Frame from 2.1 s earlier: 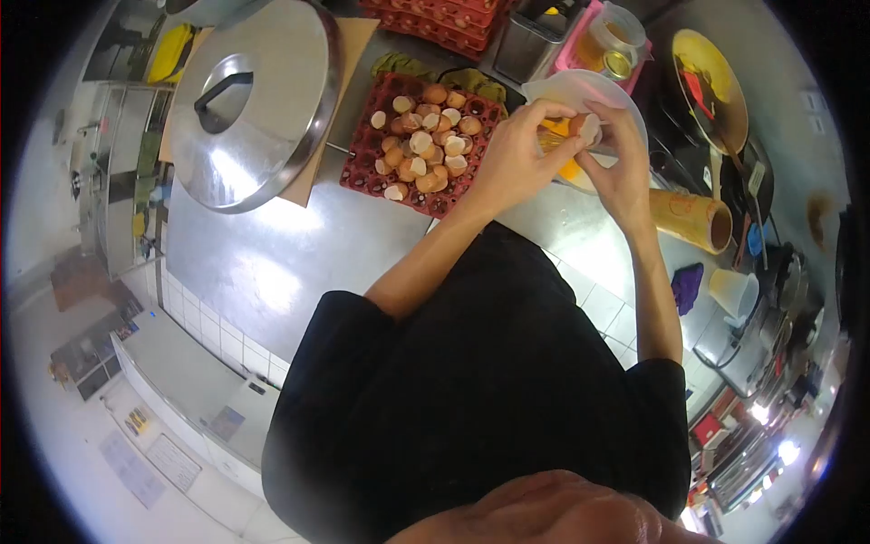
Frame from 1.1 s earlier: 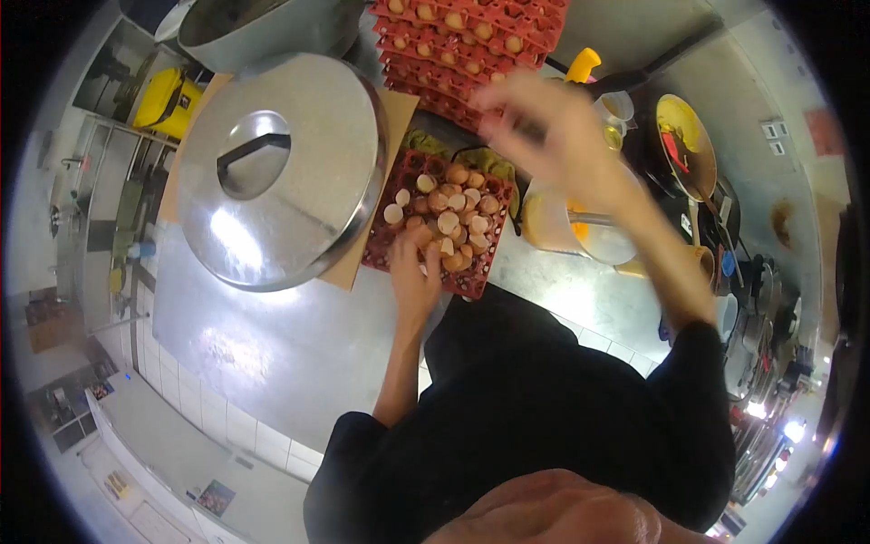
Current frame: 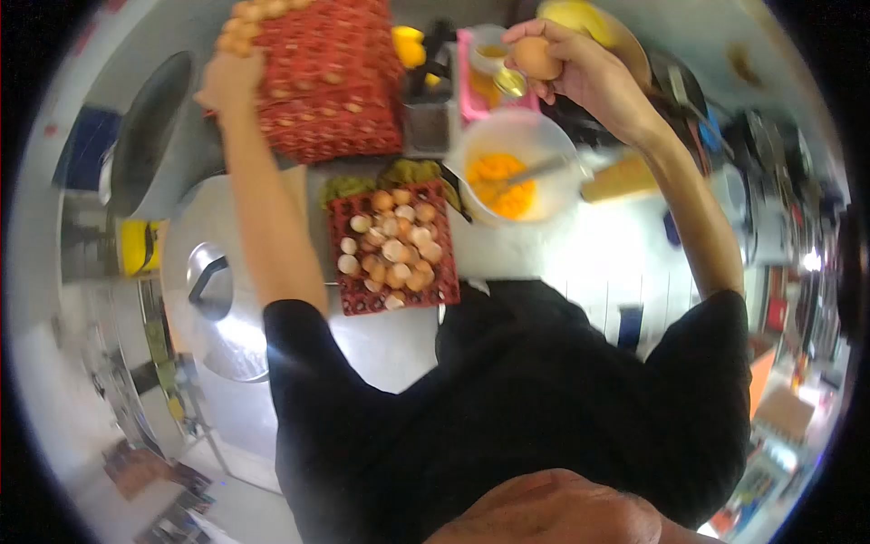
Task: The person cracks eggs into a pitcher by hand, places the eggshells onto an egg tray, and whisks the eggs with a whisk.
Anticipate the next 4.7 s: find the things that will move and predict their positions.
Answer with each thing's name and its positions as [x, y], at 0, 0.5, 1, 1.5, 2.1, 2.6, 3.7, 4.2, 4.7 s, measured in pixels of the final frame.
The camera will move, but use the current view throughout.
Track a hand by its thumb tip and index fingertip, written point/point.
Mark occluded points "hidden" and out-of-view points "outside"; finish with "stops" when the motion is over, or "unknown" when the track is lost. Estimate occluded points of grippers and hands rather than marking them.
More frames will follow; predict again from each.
brown egg: [534, 57] [590, 177] [545, 170] [533, 170] [503, 186] [472, 203] hidden hidden hidden
brown egg: hidden [203, 100] [524, 183] [518, 183] [482, 211] [448, 238] [523, 200] [591, 175] [546, 173]
left hand: [259, 47]/[230, 56] [206, 93]/[213, 82] [545, 184]/[540, 151] [537, 186]/[530, 159] [517, 180]/[517, 158] [475, 226]/[448, 205] [512, 221]/[494, 184] [565, 205]/[553, 163] [539, 186]/[541, 158]
right hand: [535, 53]/[509, 45] [580, 189]/[579, 161] [547, 156]/[527, 157] [540, 181]/[524, 156] [563, 169]/[546, 144] [481, 227]/[460, 193] [521, 217]/[520, 184] [581, 184]/[583, 161] [548, 180]/[534, 161]

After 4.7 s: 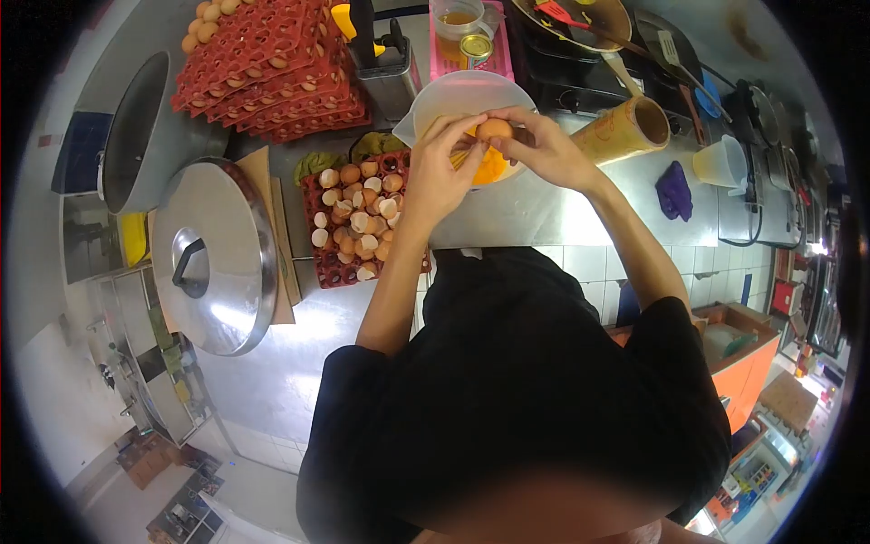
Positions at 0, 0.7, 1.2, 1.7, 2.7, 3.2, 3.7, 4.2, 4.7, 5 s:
brown egg: [495, 132] [487, 129] [481, 127] [367, 226] hidden hidden hidden hidden hidden hidden
brown egg: hidden hidden hidden hidden hidden hidden hidden [406, 204] [579, 167] [551, 132]
left hand: [486, 146]/[486, 116] [471, 138]/[472, 122] [464, 120]/[457, 113] [363, 239]/[356, 226] [344, 246]/[333, 236] [346, 253]/[335, 245] unknown
right hand: [496, 138]/[483, 121] [504, 139]/[484, 107] [484, 145]/[479, 113] [376, 233]/[363, 208] [195, 35]/[198, 18] [185, 57]/[189, 47] unknown

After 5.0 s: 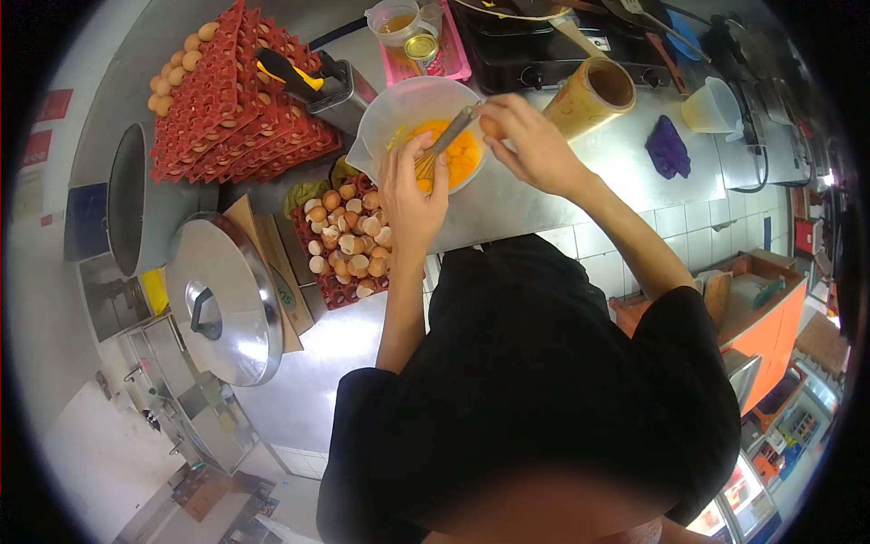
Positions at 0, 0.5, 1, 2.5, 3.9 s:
brown egg: [492, 125] [446, 135] [423, 138] [324, 253] hidden
left hand: [440, 157]/[427, 136] [447, 155]/[433, 117] [433, 154]/[422, 124] [331, 256]/[319, 244] [320, 270]/[307, 259]
right hand: [494, 138]/[484, 103] [444, 133]/[431, 123] [439, 147]/[419, 127] [340, 256]/[308, 245] [136, 94]/[147, 127]

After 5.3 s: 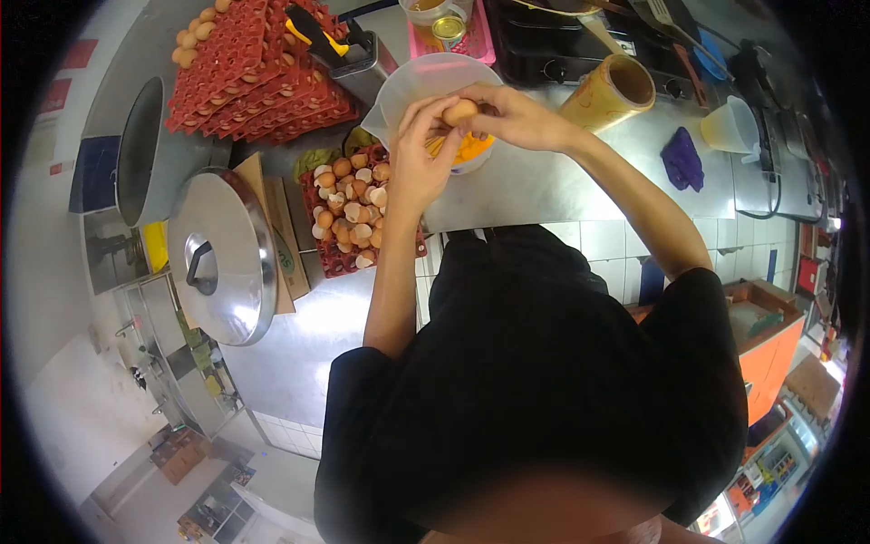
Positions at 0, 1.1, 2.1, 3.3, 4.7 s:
brown egg: [461, 113] [432, 106] [322, 197] hidden hidden
left hand: [461, 128]/[456, 97] [432, 121]/[417, 96] [336, 221]/[338, 213] [346, 226]/[347, 220] [400, 108]/[420, 104]
right hand: [463, 123]/[447, 107] [447, 119]/[423, 87] [329, 200]/[312, 181] [214, 2]/outside [524, 99]/[517, 56]

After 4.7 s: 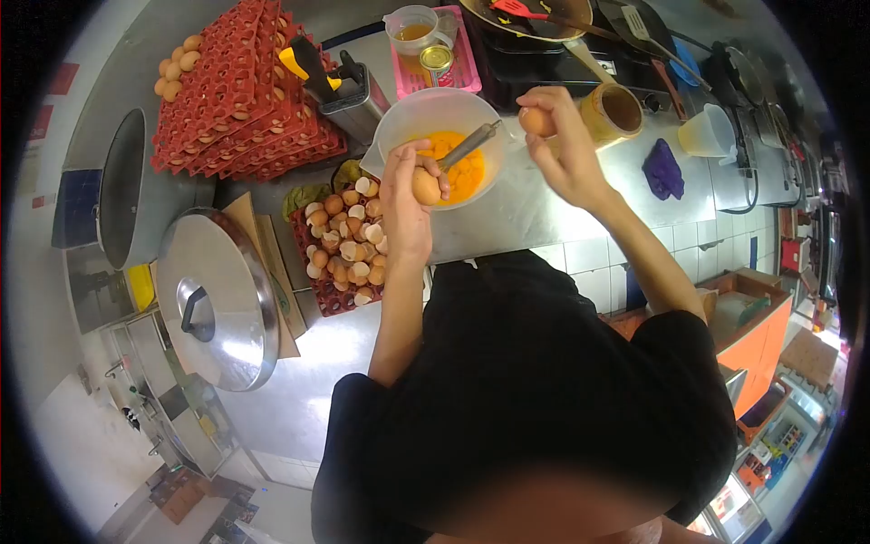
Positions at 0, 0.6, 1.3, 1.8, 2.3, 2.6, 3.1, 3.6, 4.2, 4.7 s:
brown egg: [537, 121] [513, 148] [455, 143] [419, 152] [413, 169] [336, 266] hidden hidden hidden hidden
brown egg: [426, 186] [431, 184] [430, 182] [396, 237] [370, 282] [358, 303] [336, 295] [521, 170] [452, 157] [402, 211]
left hand: [407, 150]/[426, 145] [460, 155]/[457, 154] [459, 164]/[445, 128] [423, 172]/[410, 139] [418, 188]/[395, 165] [338, 286]/[341, 268] [312, 301]/[319, 271] [437, 194]/[416, 158] [454, 173]/[447, 139] [417, 170]/[413, 147]
right hand: [529, 138]/[523, 97] [508, 163]/[503, 131] [461, 156]/[446, 127] [454, 157]/[421, 131] [428, 184]/[393, 161] [349, 276]/[321, 258] [343, 312]/[320, 299] [501, 156]/[490, 130] [456, 162]/[445, 149] [453, 154]/[425, 136]

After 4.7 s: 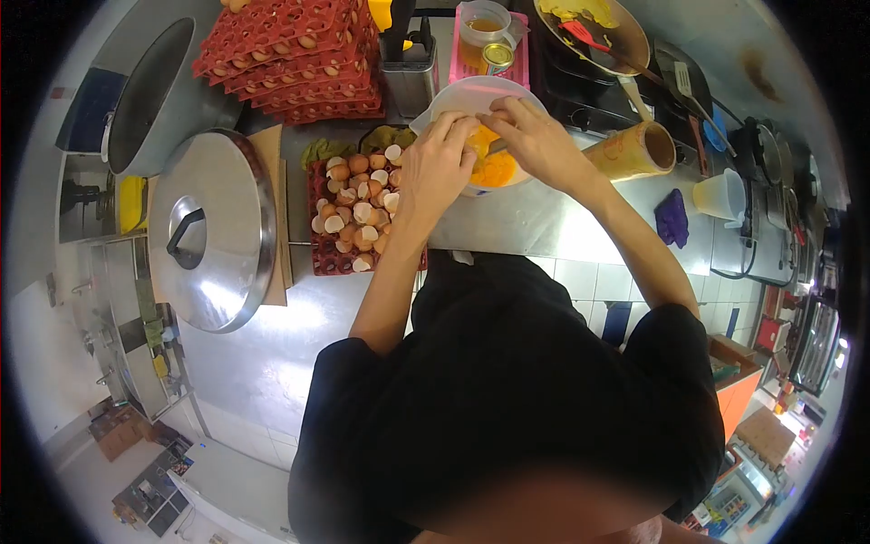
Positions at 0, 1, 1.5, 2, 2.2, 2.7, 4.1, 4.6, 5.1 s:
brown egg: [443, 179] [344, 247] hidden hidden hidden hidden hidden hidden hidden
brown egg: hidden hidden hidden hidden [524, 109] [552, 141] [489, 131] [382, 172] [339, 189]
left hand: [469, 144]/[472, 122] [349, 236]/[344, 228] [346, 251]/[343, 243] [386, 212]/[378, 199] [448, 184]/[440, 162] [519, 162]/[516, 133] [481, 144]/[482, 117] [387, 184]/[365, 165] [350, 205]/[331, 187]
right hand: [505, 141]/[486, 115] [306, 169]/[279, 138] outside outside [520, 115]/[506, 97] [545, 154]/[538, 127] [503, 129]/[494, 110] [395, 162]/[389, 150] [340, 186]/[334, 171]

